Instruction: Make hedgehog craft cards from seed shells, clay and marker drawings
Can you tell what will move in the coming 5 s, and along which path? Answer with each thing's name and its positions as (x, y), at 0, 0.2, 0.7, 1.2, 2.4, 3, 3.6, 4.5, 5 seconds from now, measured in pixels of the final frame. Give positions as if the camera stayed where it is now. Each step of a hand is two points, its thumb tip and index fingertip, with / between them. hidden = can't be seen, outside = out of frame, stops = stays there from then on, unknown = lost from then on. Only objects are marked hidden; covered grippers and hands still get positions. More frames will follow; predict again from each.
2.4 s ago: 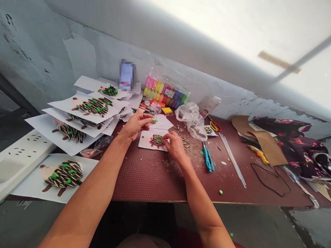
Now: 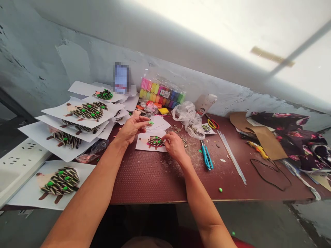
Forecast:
left hand: (151, 123)/(149, 120) (151, 122)/(148, 120) (151, 122)/(149, 120) (150, 122)/(148, 120) (150, 122)/(148, 119) (150, 122)/(149, 120) (152, 123)/(149, 121) (156, 135)/(159, 133) (155, 144)/(162, 145)

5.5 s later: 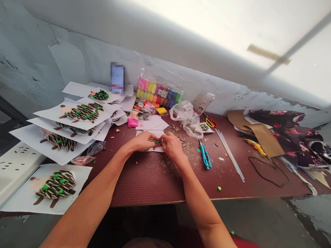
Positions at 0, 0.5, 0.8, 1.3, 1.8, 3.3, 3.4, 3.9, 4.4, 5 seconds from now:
left hand: (152, 146)/(158, 149) (153, 145)/(160, 147) (152, 146)/(158, 147) (152, 146)/(159, 146) (152, 146)/(158, 147) (153, 146)/(158, 147) (153, 146)/(159, 147) (153, 146)/(160, 147) (153, 145)/(161, 142) (154, 146)/(159, 147)

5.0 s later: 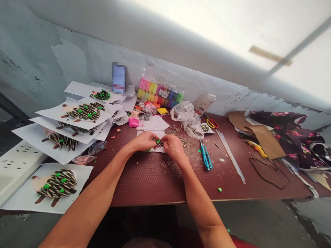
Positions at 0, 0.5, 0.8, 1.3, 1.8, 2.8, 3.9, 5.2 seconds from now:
left hand: (155, 146)/(160, 147) (158, 134)/(160, 129) (157, 128)/(160, 121) (158, 135)/(165, 126) (162, 131)/(159, 123) (166, 132)/(165, 125) (133, 123)/(136, 124) (122, 139)/(128, 140)
right hand: (166, 141)/(160, 141) (165, 137)/(162, 139) (170, 132)/(168, 136) (161, 132)/(156, 138) (161, 132)/(163, 136) (163, 132)/(165, 135) (170, 136)/(166, 135) (166, 134)/(162, 132)

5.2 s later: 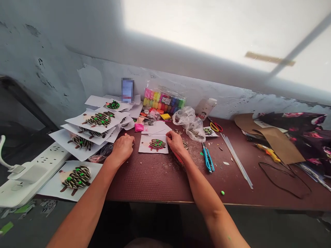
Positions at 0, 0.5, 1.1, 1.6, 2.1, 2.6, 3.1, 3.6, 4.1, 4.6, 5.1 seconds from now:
hedgehog craft card: (154, 144) (154, 144) (154, 144) (155, 144) (155, 141) (155, 139) (153, 128) (129, 112) (108, 104) (107, 109) (108, 111)
left hand: (128, 142)/(133, 143) (130, 143)/(134, 139) (139, 136)/(141, 136) (140, 133)/(141, 134) (140, 130)/(144, 129) (143, 132)/(144, 127) (141, 129)/(145, 126) (141, 132)/(146, 130) (144, 132)/(147, 130) stops
right hand: (168, 138)/(164, 136) (168, 140)/(164, 138) (169, 140)/(164, 138) (169, 137)/(166, 136) (169, 134)/(166, 137) (167, 134)/(168, 136) (165, 127)/(166, 126) (143, 116)/(146, 113) (123, 108)/(124, 105) (122, 110)/(121, 108) (140, 115)/(139, 113)

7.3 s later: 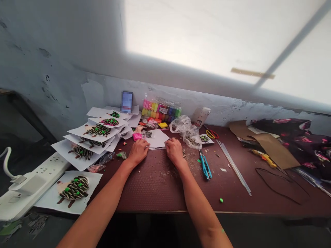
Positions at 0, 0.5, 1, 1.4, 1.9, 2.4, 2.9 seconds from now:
blank white card: (156, 138) (156, 139) (156, 138) (151, 129) (157, 146) (154, 152) (153, 157)
left hand: (147, 146)/(150, 146) (147, 146)/(149, 145) (146, 143)/(148, 146) (142, 134)/(142, 134) (151, 141)/(150, 142) (149, 140)/(149, 140) (152, 142)/(149, 146)
right hand: (167, 145)/(165, 144) (163, 147)/(163, 148) (169, 145)/(167, 144) (177, 143)/(175, 140) (166, 138)/(167, 140) (165, 139)/(166, 138) (158, 148)/(161, 151)

